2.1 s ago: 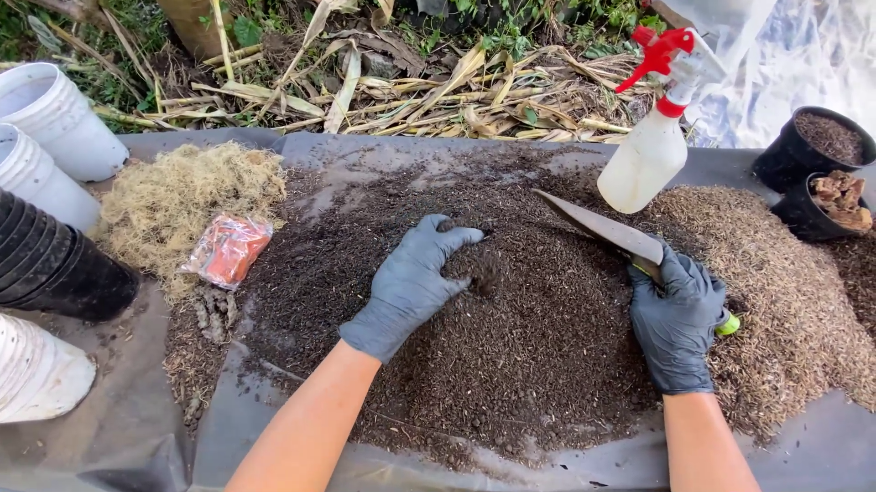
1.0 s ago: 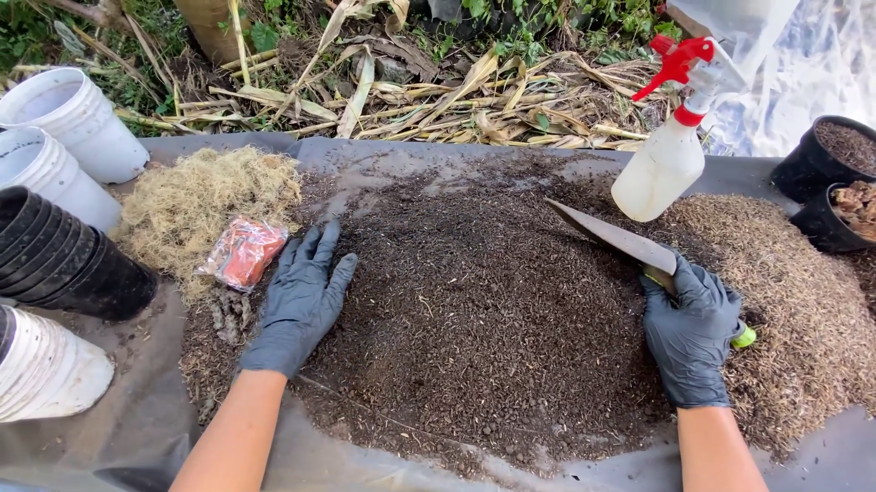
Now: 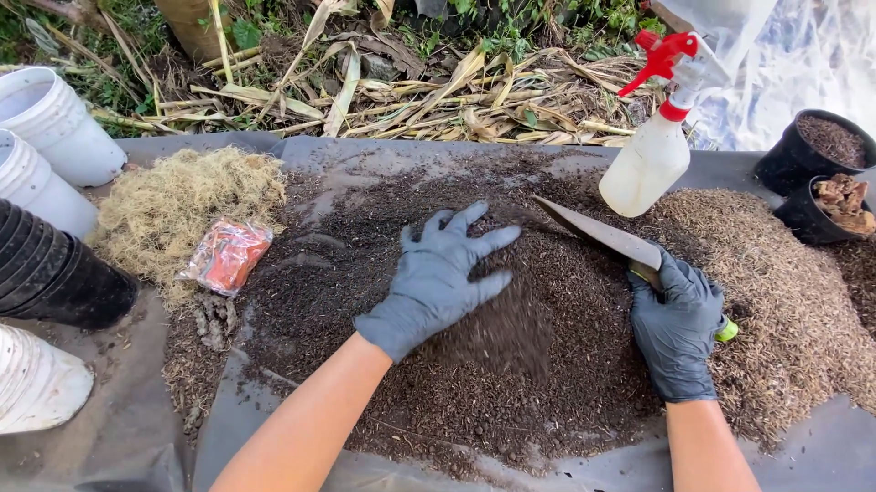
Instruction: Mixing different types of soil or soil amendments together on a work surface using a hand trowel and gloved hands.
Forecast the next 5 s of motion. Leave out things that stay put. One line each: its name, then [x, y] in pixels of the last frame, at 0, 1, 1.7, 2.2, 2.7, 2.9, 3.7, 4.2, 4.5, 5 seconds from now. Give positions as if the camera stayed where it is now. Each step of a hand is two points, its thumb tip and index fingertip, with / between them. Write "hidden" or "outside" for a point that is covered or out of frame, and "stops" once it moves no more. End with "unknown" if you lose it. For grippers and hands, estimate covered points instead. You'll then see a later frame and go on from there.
metal hand trowel with green handle: [635, 254] [644, 272] [523, 344] [554, 174] [467, 201] [497, 236] [546, 329] [552, 284] [615, 205] [605, 221]
pile of dark soil mix: [486, 321] [477, 321] [471, 308] [481, 306] [477, 312] [477, 319] [477, 317] [477, 317] [479, 318] [486, 320]
left hand: [508, 272]/[518, 225] [377, 235]/[365, 199] [351, 229]/[366, 209] [359, 236]/[364, 208] [364, 220]/[348, 183] [405, 251]/[378, 183] [392, 254]/[401, 212] [404, 263]/[404, 216] [412, 262]/[407, 213] [414, 265]/[410, 215]
right hand: [639, 266]/[645, 247] [634, 288]/[655, 265] [564, 352]/[538, 320] [560, 187]/[567, 187] [503, 211]/[486, 202] [548, 234]/[512, 215] [589, 354]/[555, 297] [575, 310]/[564, 271] [621, 233]/[625, 213] [613, 249]/[601, 231]

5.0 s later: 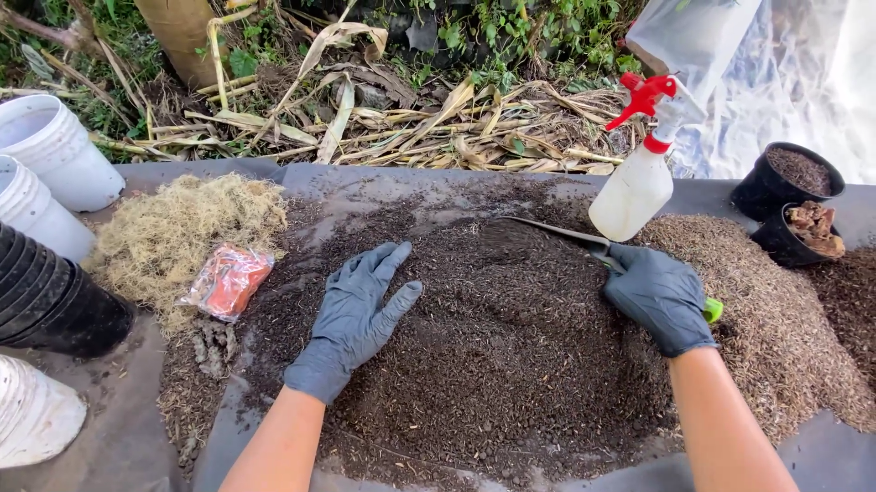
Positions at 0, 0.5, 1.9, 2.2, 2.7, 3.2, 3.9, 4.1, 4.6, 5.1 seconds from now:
metal hand trowel with green handle: [597, 245] [563, 265] [578, 323] [599, 395] [561, 433] [524, 322] [689, 445] [646, 405] [612, 273] [673, 290]
left hand: [417, 289]/[412, 240] [424, 287]/[410, 224] [400, 277]/[398, 240] [406, 284]/[398, 244] [406, 284]/[400, 245] [389, 265]/[398, 242] [398, 275]/[401, 244] [397, 274]/[400, 242] [399, 277]/[399, 242] [405, 285]/[398, 243]
right hand: [606, 271]/[593, 254] [585, 287]/[566, 253] [601, 345]/[590, 306] [623, 410]/[615, 378] [567, 459]/[568, 403] [554, 337]/[538, 307] [721, 453]/[693, 417] [700, 413]/[645, 375] [630, 292]/[630, 261] [688, 312]/[686, 312]

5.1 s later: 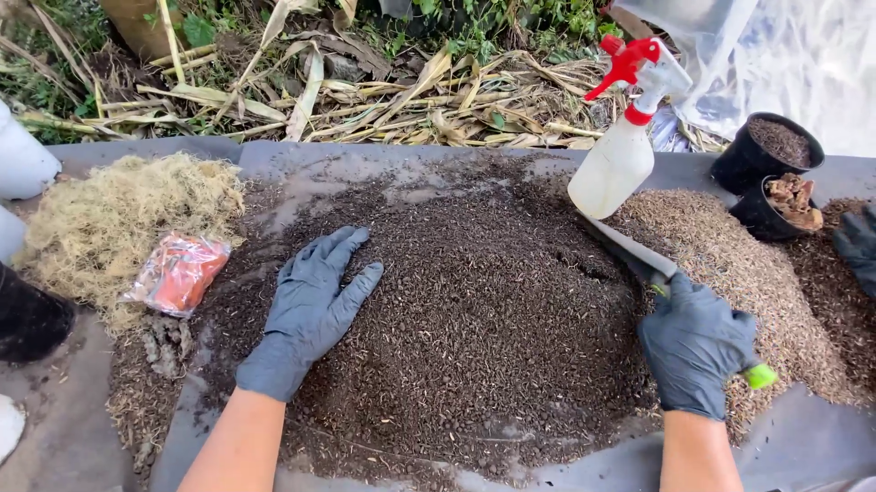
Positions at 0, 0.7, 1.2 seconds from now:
metal hand trowel with green handle: [654, 269] [586, 229] [600, 247]
right hand: [670, 292]/[667, 292] [593, 252]/[600, 236] [604, 273]/[609, 252]

